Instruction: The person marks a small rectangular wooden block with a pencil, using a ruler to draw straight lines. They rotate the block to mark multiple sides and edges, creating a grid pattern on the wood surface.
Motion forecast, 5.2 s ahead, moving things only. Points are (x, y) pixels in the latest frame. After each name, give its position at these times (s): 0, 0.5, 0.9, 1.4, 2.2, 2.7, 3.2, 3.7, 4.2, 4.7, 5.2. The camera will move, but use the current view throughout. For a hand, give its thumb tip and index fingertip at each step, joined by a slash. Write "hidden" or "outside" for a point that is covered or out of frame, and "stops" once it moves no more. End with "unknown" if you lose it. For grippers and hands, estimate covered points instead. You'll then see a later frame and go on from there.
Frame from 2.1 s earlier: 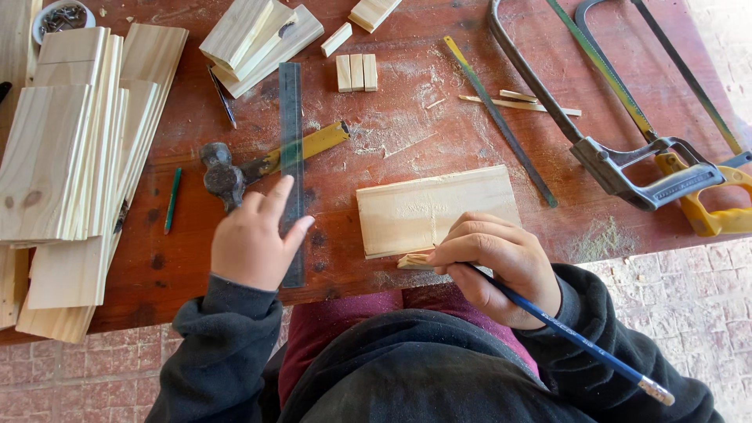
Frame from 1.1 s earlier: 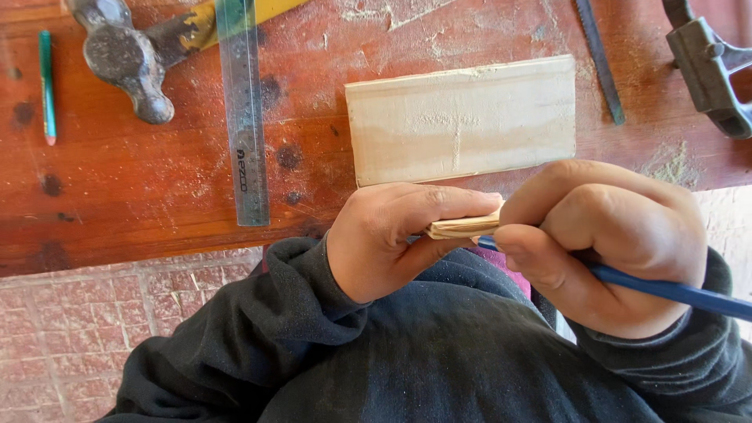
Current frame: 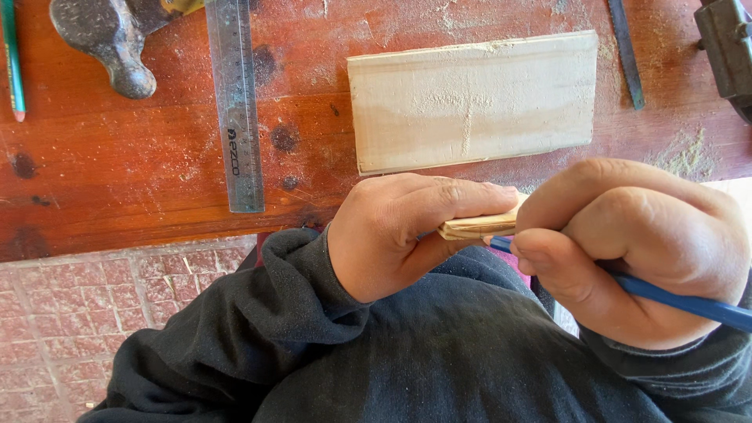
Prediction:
small rectangular wooden block with pencil lines: (486, 221) (487, 220) (491, 215) (493, 214) (483, 220) (482, 223) (482, 224) (510, 207) (507, 198) (505, 202) (506, 205)
blue pencil: (646, 290) (646, 302) (665, 310) (672, 320) (661, 329) (657, 331) (657, 329) (735, 283) (725, 273) (719, 274) (724, 286)
left hand: (483, 228)/(508, 198) (482, 231)/(507, 198) (486, 237)/(508, 199) (481, 257)/(510, 222) (475, 269)/(509, 236) (474, 271)/(508, 244) (473, 275)/(509, 249) (482, 232)/(513, 205) (492, 218)/(516, 183) (486, 219)/(516, 193) (487, 229)/(515, 198)
right hand: (533, 243)/(579, 254) (523, 253)/(576, 267) (533, 250)/(588, 269) (543, 274)/(592, 288) (532, 269)/(571, 292) (526, 278)/(567, 299) (520, 283)/(567, 305) (699, 250)/(625, 254) (573, 223)/(629, 240) (583, 224)/(616, 247) (579, 235)/(630, 257)

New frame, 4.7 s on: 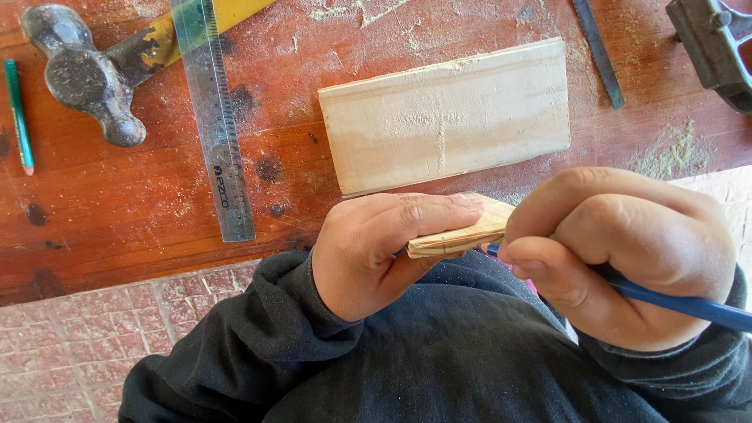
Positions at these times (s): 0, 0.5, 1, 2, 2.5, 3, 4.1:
small rectangular wooden block with pencil lines: (463, 226) (465, 228) (467, 231) (463, 235) (461, 241) (463, 240) (444, 217)
blue pencil: (646, 295) (653, 306) (652, 322) (627, 329) (629, 332) (653, 318) (645, 261)
left hand: (446, 243)/(472, 216) (449, 251)/(472, 220) (448, 263)/(474, 230) (442, 276)/(477, 255) (438, 282)/(476, 262) (434, 279)/(479, 262) (442, 235)/(459, 207)
right hand: (520, 250)/(559, 268) (519, 260)/(572, 278) (522, 272)/(573, 291) (523, 290)/(545, 305) (527, 292)/(547, 307) (575, 291)/(574, 317) (508, 244)/(563, 237)

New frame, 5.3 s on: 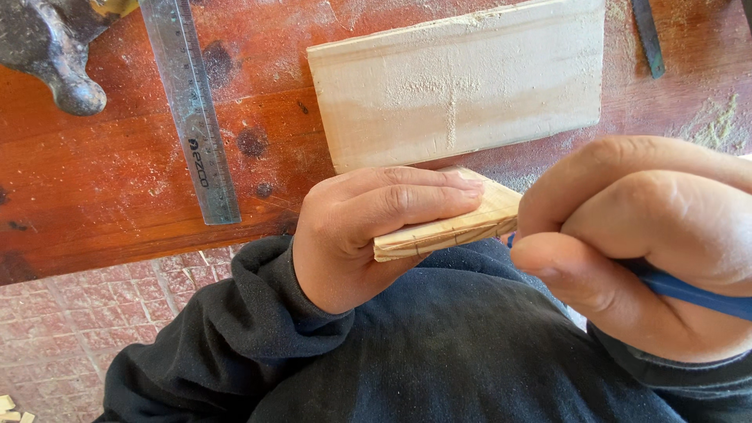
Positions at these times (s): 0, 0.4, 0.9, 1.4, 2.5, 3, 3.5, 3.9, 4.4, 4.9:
small rectangular wooden block with pencil lines: (450, 214) (451, 216) (454, 222) (456, 224) (436, 206) (438, 210) (440, 213) (431, 225) (474, 217) (479, 223)
blue pencil: (679, 289) (683, 281) (686, 296) (690, 301) (709, 230) (701, 243) (727, 249) outside outside outside
left hand: (447, 237)/(469, 205) (451, 238)/(474, 205) (463, 259)/(482, 218) (459, 254)/(480, 223) (428, 224)/(448, 193) (429, 229)/(449, 197) (432, 231)/(452, 201) (444, 249)/(447, 207) (493, 238)/(489, 199) (492, 231)/(484, 207)
right hand: (538, 251)/(573, 249) (533, 247)/(560, 244) (553, 256)/(567, 251) (550, 251)/(576, 256) (553, 196)/(599, 214) (563, 200)/(600, 221) (588, 203)/(617, 234) (561, 206)/(589, 217) (567, 233)/(573, 244) (611, 320)/(602, 271)

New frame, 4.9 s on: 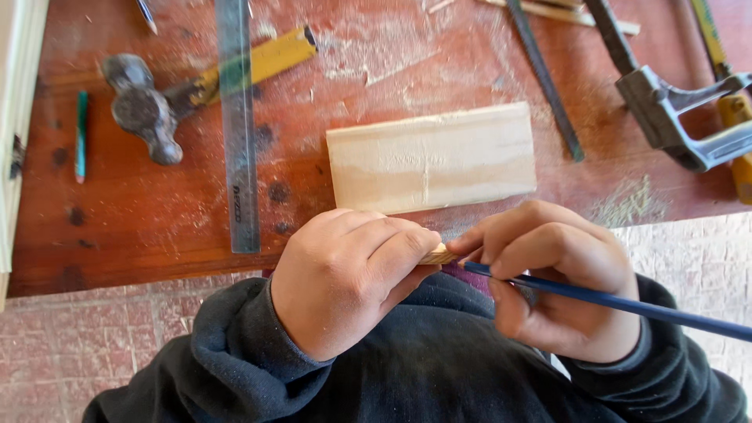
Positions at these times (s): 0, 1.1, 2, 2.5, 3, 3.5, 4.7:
small rectangular wooden block with pencil lines: (430, 253) (433, 253) (435, 252) (436, 253) (435, 253) (427, 247) (405, 246)
blue pencil: (623, 304) (554, 285) (559, 287) (559, 293) (559, 299) (561, 291) (563, 294)
left hand: (439, 259)/(433, 241) (429, 248)/(429, 243) (428, 248)/(430, 241) (429, 250)/(431, 241) (427, 247)/(432, 241) (431, 253)/(438, 245) (434, 258)/(437, 250)
right hand: (497, 306)/(502, 281) (487, 280)/(491, 273) (492, 286)/(497, 278) (491, 290)/(498, 280) (490, 295)/(498, 284) (497, 293)/(500, 278) (500, 301)/(499, 285)

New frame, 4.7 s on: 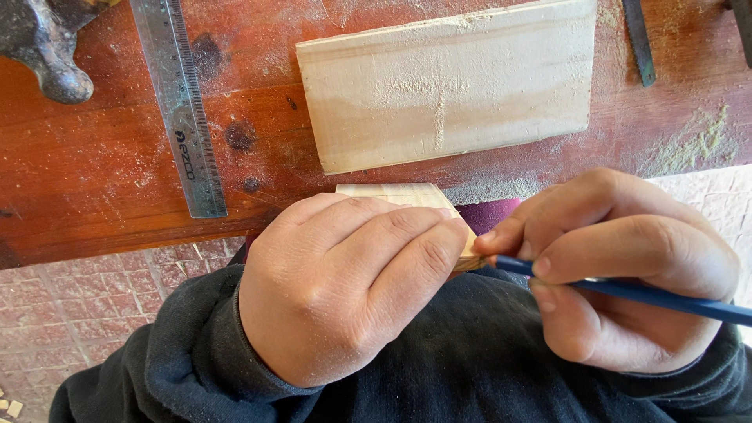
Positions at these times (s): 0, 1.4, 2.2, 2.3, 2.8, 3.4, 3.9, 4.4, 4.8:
small rectangular wooden block with pencil lines: (414, 223) (427, 251) (386, 68) (386, 63) (381, 57) (389, 67) (387, 66) (381, 58) (392, 61)
blue pencil: (649, 296) (722, 279) (602, 145) (594, 152) (559, 161) (556, 163) (554, 161) (561, 154) (548, 150)
left hand: (456, 244)/(460, 227) (476, 344)/(486, 324) (414, 162)/(419, 60) (428, 155)/(417, 57) (428, 142)/(417, 62) (437, 136)/(417, 67) (433, 136)/(416, 68) (424, 138)/(417, 63) (427, 136)/(425, 53)
right hand: (545, 296)/(546, 274) (632, 289)/(626, 269) (474, 142)/(473, 149) (469, 148)/(469, 156) (464, 142)/(468, 155) (462, 152)/(465, 160) (460, 160)/(467, 158) (469, 154)/(470, 160) (457, 138)/(460, 147)

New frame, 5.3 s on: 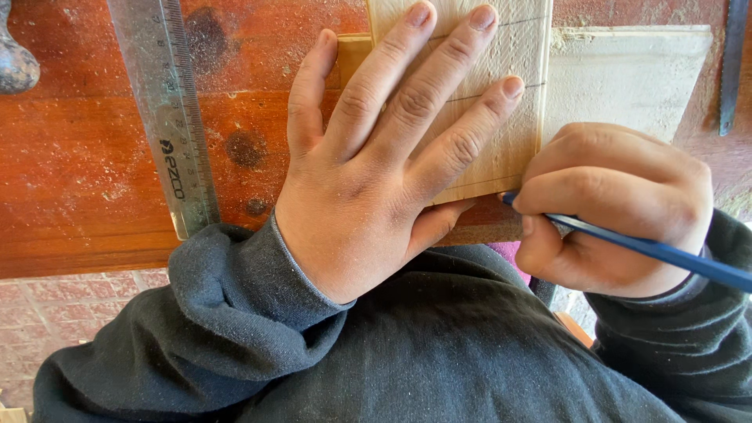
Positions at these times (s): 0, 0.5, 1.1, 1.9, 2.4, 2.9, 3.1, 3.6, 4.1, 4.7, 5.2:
small rectangular wooden block with pencil lines: (464, 85) (462, 86) (461, 84) (459, 81) (463, 79) (462, 77) (460, 78) (460, 78) (473, 90) (438, 117) (459, 227)
blue pencil: (646, 247) (645, 244) (643, 247) (676, 262) (639, 259) (635, 257) (633, 253) (612, 284) outside (678, 300) (747, 406)
left hand: (466, 194)/(512, 87) (485, 183)/(509, 87) (499, 177)/(511, 83) (471, 180)/(470, 121) (469, 164)/(468, 126) (467, 162)/(467, 127) (466, 159)/(466, 129) (451, 162)/(466, 126) (375, 182)/(449, 176) (447, 209)/(489, 119) (475, 303)/(526, 248)
right hand: (520, 195)/(520, 206) (520, 210)/(519, 206) (518, 192)/(517, 210) (527, 224)/(521, 215) (509, 214)/(503, 213) (506, 245)/(502, 214) (505, 231)/(500, 212) (479, 255)/(473, 225) (707, 107)/(682, 85) (581, 214)/(567, 167) (626, 315)/(612, 275)

